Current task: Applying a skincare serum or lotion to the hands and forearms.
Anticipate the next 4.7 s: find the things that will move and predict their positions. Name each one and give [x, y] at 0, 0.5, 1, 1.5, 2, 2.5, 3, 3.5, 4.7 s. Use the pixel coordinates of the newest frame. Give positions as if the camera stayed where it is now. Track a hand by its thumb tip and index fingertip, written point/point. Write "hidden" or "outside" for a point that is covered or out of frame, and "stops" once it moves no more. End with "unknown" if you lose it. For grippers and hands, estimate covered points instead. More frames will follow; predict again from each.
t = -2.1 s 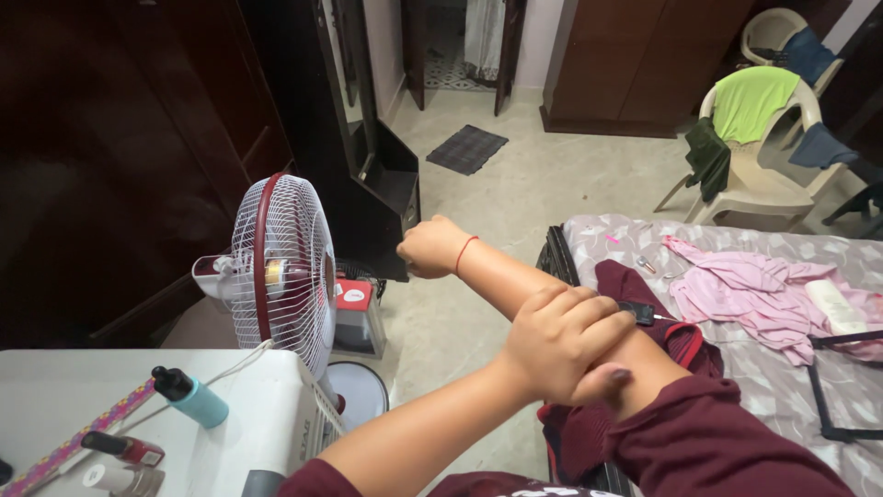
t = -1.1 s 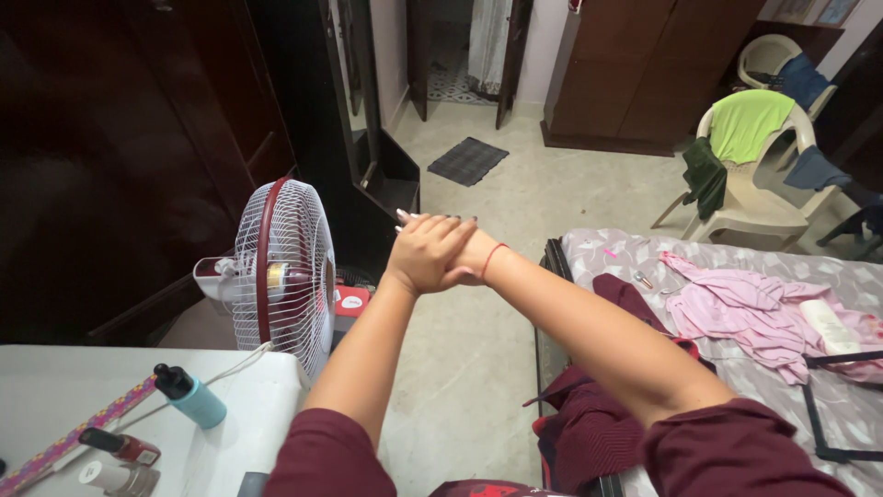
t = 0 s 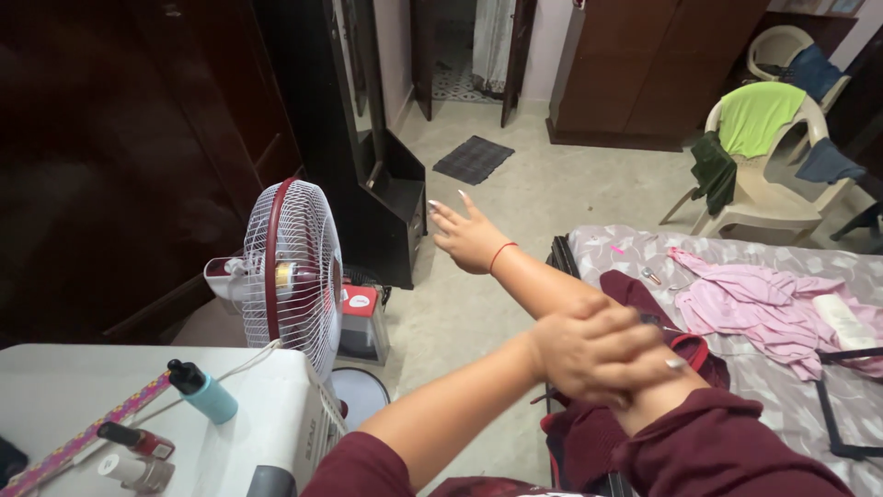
left hand: [629, 404]/[670, 361] [537, 322]/[563, 296] [680, 406]/[736, 393] [635, 458]/[674, 440] [620, 485]/[674, 409] [620, 417]/[667, 365] [611, 378]/[600, 390] [622, 349]/[607, 322] [542, 371]/[551, 346]
right hand: [451, 250]/[439, 239] [468, 276]/[463, 269] [453, 299]/[452, 298] [412, 350]/[410, 341] [444, 291]/[448, 291] [437, 291]/[430, 282] [402, 369]/[377, 359] [420, 232]/[414, 225] [467, 330]/[443, 310]

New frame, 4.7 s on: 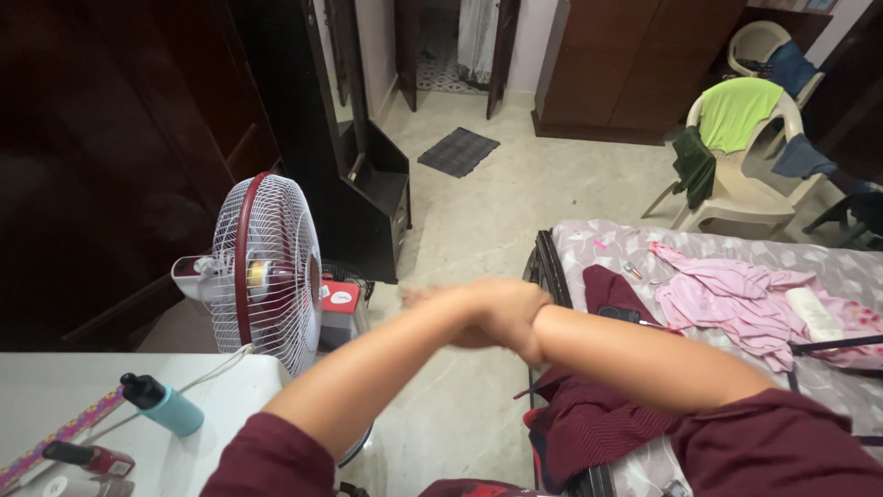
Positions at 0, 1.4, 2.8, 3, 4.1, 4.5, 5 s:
left hand: [528, 365]/[537, 340] [566, 302]/[526, 307] [498, 263]/[456, 276] [544, 264]/[488, 272] [597, 367]/[536, 330] [555, 301]/[504, 286] [581, 368]/[558, 338]
right hand: [453, 323]/[429, 304] [493, 355]/[470, 347] [541, 372]/[497, 349] [554, 358]/[490, 353] [568, 351]/[567, 336] [558, 331]/[552, 309] [569, 325]/[565, 307]

